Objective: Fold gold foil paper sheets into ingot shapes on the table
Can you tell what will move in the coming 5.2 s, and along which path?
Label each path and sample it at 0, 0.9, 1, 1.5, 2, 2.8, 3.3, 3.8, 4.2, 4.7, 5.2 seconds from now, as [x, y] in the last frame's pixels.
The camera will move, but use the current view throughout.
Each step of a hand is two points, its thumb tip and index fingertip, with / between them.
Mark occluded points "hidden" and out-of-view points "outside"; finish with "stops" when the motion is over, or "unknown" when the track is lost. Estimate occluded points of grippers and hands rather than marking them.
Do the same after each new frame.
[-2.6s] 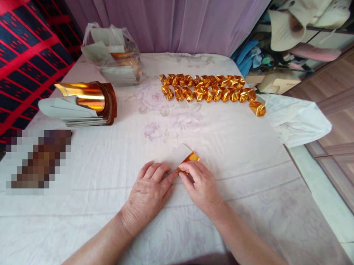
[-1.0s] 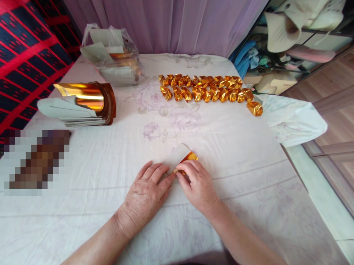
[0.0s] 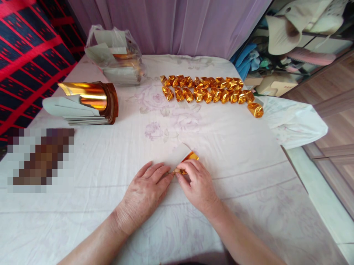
left hand: [167, 183]/[174, 175] [167, 182]/[174, 174] [167, 182]/[174, 174] [169, 182]/[174, 175] [168, 182]/[173, 175] [168, 181]/[175, 171] [167, 181]/[171, 176] [168, 182]/[172, 175] [169, 183]/[173, 175] [169, 182]/[174, 174] [168, 179]/[171, 167]
right hand: [179, 171]/[177, 172] [179, 170]/[177, 172] [179, 170]/[177, 172] [178, 170]/[178, 173] [178, 169]/[178, 172] [187, 167]/[178, 169] [188, 168]/[179, 170] [186, 171]/[177, 173] [184, 179]/[173, 174] [196, 164]/[192, 161] [202, 165]/[191, 158]

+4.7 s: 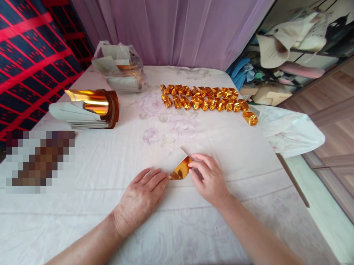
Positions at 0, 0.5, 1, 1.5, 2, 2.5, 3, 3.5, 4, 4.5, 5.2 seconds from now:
gold foil paper sheet with white backing: [179, 165] [177, 163] [172, 164] [173, 164] [172, 164] [174, 163] [175, 166] [174, 164] stops
left hand: [164, 187]/[170, 179] [163, 184]/[167, 171] [166, 175]/[165, 166] [164, 172]/[168, 168] [161, 177]/[168, 172] [170, 186]/[176, 177] [172, 182]/[173, 180] [171, 178]/[172, 179] [171, 177]/[171, 179] [167, 180]/[176, 176] [170, 183]/[177, 176]
right hand: [192, 169]/[187, 166] [198, 170]/[187, 163] [188, 171]/[182, 170] [187, 174]/[180, 173] [185, 172]/[178, 172] [186, 173]/[182, 174] [182, 180]/[179, 180] [183, 177]/[184, 180] stops

